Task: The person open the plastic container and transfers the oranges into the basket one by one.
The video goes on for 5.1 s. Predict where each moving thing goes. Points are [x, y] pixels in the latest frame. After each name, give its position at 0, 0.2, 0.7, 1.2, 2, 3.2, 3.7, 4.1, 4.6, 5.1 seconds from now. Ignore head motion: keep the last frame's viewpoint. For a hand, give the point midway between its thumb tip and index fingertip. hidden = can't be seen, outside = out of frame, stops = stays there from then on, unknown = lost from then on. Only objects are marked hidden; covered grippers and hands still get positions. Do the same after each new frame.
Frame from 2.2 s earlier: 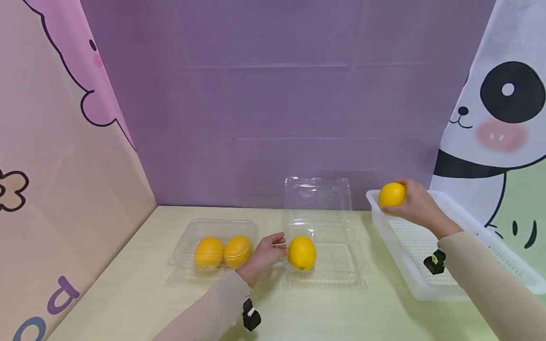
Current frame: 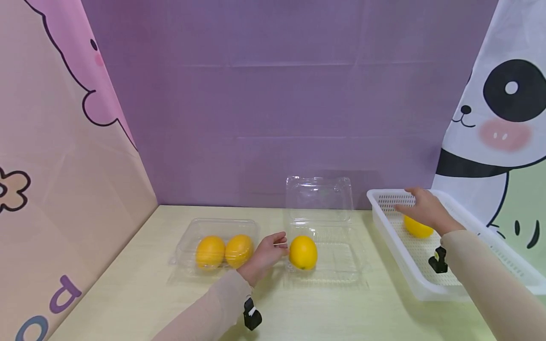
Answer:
right hand: [388, 197] [383, 197] [371, 195] [357, 197] [340, 204] [314, 221] [304, 228] [296, 235] [290, 241] [289, 245]

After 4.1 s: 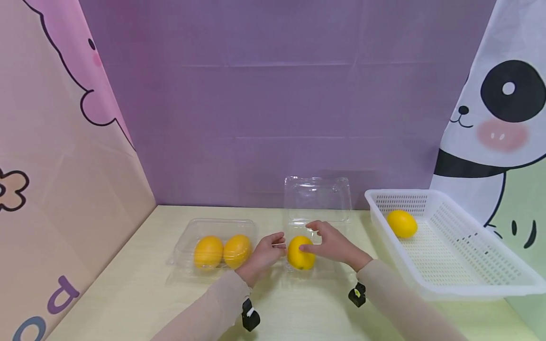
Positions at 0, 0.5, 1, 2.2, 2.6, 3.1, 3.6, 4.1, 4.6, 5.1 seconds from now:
orange: [301, 253] [301, 252] [300, 252] [300, 252] [302, 249] [306, 244] [309, 237] [314, 228] [323, 218] [334, 210]
right hand: [295, 235] [288, 241] [287, 245] [287, 244] [289, 241] [292, 238] [297, 232] [300, 223] [310, 214] [320, 205]

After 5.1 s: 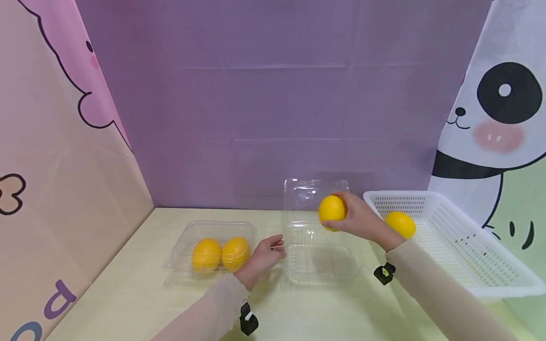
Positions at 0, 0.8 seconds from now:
orange: [333, 212] [357, 198]
right hand: [319, 207] [342, 195]

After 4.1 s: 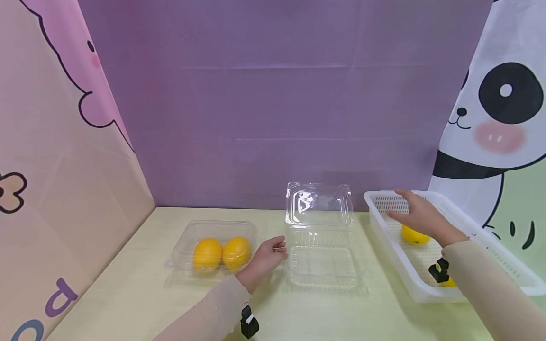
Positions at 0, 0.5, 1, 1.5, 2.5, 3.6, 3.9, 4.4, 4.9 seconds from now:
clear plastic clamshell container: [321, 248] [322, 249] [323, 250] [324, 251] [331, 250] [341, 251] stops
left hand: [279, 244] [279, 245] [280, 245] [282, 245] [288, 245] [299, 246] [299, 243] [296, 240] [285, 231]
right hand: [379, 200] [370, 199] [364, 199] [358, 202] [348, 209] [326, 214] [320, 215] [313, 218] [304, 218]

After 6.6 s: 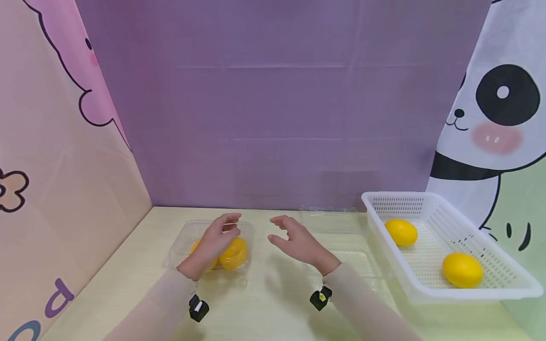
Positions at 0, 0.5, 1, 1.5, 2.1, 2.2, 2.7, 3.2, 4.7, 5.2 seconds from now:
clear plastic container with two oranges: [212, 248] [212, 248] [212, 248] [212, 248] [212, 248] [212, 248] [213, 248] [214, 249] [230, 250] [235, 250]
left hand: [233, 221] [218, 221] [204, 223] [188, 224] [177, 227] [176, 227] [176, 231] [177, 232] [193, 235] unknown
right hand: [262, 226] [250, 233] [242, 237] [237, 241] [235, 242] [235, 241] [237, 242] [237, 243] [252, 244] [257, 244]

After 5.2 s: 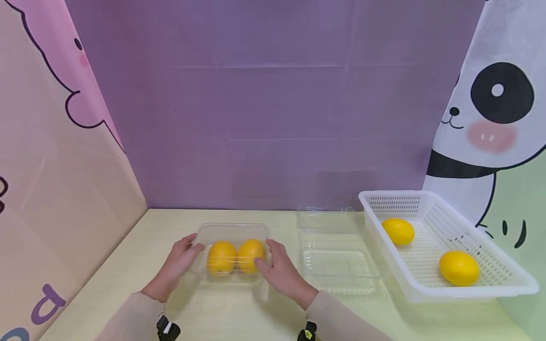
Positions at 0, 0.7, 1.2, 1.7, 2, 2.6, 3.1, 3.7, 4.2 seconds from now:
right hand: [254, 245] [257, 249] [256, 259] [256, 259] [255, 263] [255, 266] [254, 266] [254, 262] [255, 261]

